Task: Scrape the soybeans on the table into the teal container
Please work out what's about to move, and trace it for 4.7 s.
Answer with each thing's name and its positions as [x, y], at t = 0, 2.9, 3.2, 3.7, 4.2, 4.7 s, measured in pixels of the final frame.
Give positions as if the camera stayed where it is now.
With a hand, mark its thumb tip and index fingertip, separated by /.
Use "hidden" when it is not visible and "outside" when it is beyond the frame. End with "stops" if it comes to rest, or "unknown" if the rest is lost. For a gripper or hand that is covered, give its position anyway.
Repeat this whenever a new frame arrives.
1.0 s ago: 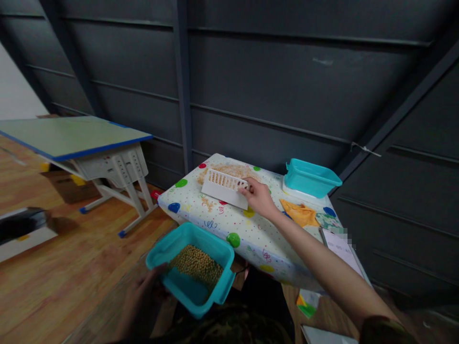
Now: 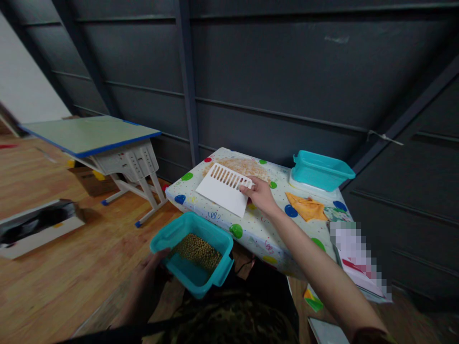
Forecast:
white slotted plastic scraper: [225, 188] [243, 183] [252, 176] [243, 182] [240, 183] [236, 185]
teal container with soybeans: [193, 251] [209, 258] stops
left hand: [175, 246]/[165, 263] [189, 251]/[184, 265] stops
right hand: [237, 187]/[237, 185] [259, 184]/[255, 179] [264, 181]/[261, 177] [259, 186]/[254, 182] [255, 188]/[250, 185] [254, 191]/[247, 188]

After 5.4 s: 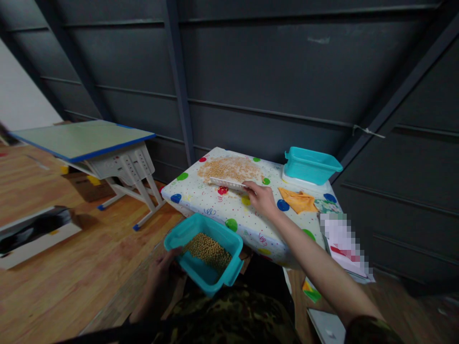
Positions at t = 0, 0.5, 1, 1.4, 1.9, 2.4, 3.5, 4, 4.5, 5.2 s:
white slotted plastic scraper: [227, 184] [226, 187] [225, 188] [226, 188] [233, 184] [233, 187] [252, 199] [256, 206] [249, 212] [246, 211]
teal container with soybeans: [204, 251] [204, 250] [205, 251] [206, 251] [205, 252] [204, 252] [209, 252] [212, 252] [214, 251] [216, 249]
left hand: [186, 245]/[179, 259] [187, 245]/[180, 261] [187, 245]/[180, 261] [185, 245]/[180, 260] [186, 244]/[180, 260] [188, 245]/[180, 261] [192, 245]/[184, 259] [197, 243]/[187, 259] unknown
right hand: [246, 191]/[239, 188] [246, 192]/[237, 190] [244, 192]/[236, 190] [245, 191]/[238, 189] [249, 186]/[244, 185] [249, 185]/[246, 185] [272, 210]/[263, 204] [274, 215]/[266, 208] [273, 223]/[262, 217] [268, 221]/[259, 215]

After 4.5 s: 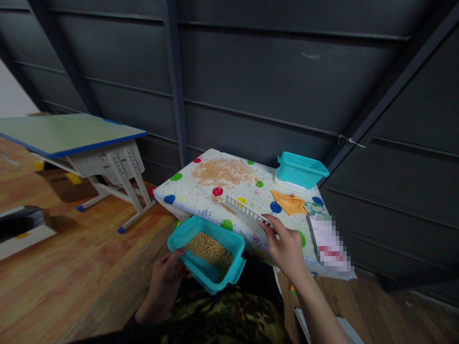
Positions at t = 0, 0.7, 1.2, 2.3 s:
white slotted plastic scraper: [244, 213] [240, 212] [246, 209] [236, 208]
right hand: [266, 224]/[256, 218] [262, 222]/[253, 216] [265, 220]/[257, 216] [256, 216]/[248, 211]

